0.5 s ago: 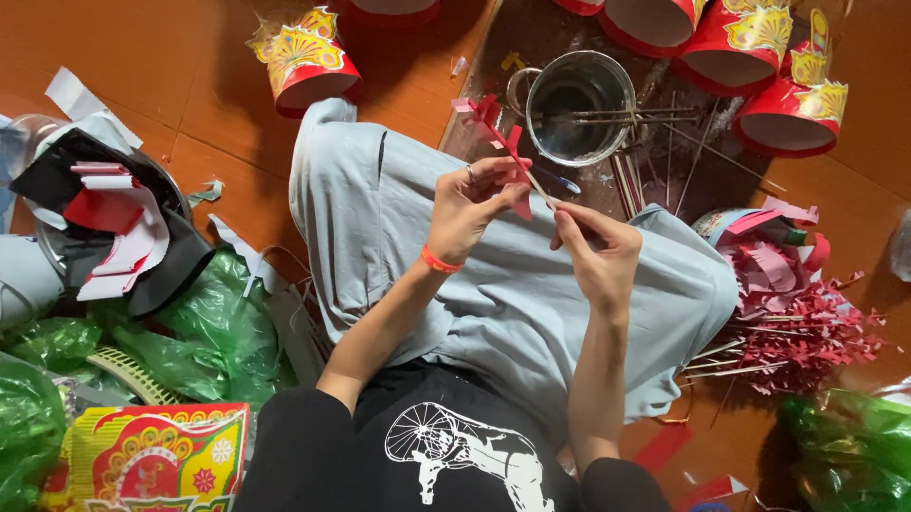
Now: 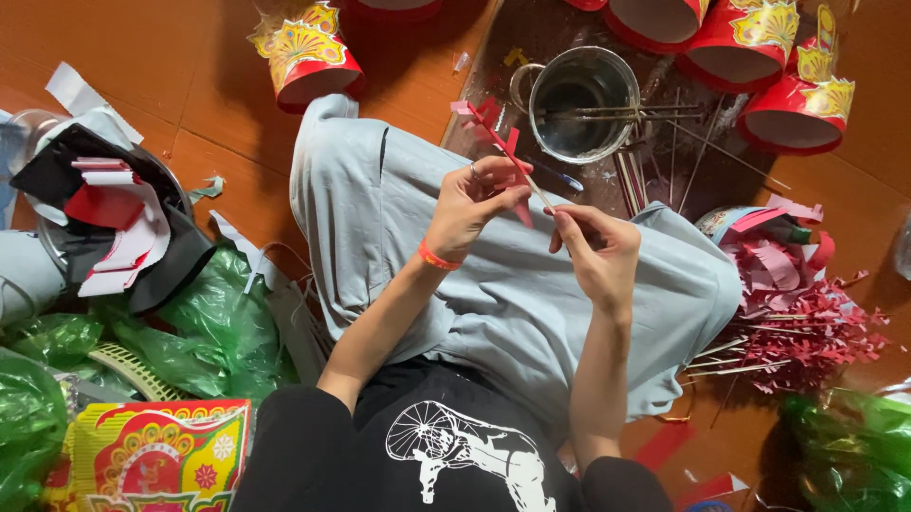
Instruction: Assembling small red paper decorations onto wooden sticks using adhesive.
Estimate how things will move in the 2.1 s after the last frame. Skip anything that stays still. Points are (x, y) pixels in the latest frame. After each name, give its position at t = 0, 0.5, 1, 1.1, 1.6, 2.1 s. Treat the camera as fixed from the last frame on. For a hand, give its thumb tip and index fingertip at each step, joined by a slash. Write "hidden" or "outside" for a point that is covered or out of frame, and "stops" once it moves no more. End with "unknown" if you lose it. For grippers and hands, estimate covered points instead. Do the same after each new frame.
wooden stick with red paper decoration: (518, 164) (524, 159) (535, 148) (526, 146) (524, 158) (524, 147)
left hand: (522, 193)/(526, 168) (525, 183)/(531, 170) (522, 164)/(528, 153) (524, 163)/(529, 150) (515, 169)/(521, 155) (520, 176)/(527, 169)
right hand: (559, 214)/(551, 210) (558, 209)/(559, 198) (553, 201)/(561, 193) (548, 203)/(556, 194) (546, 225)/(528, 218) (546, 220)/(536, 204)

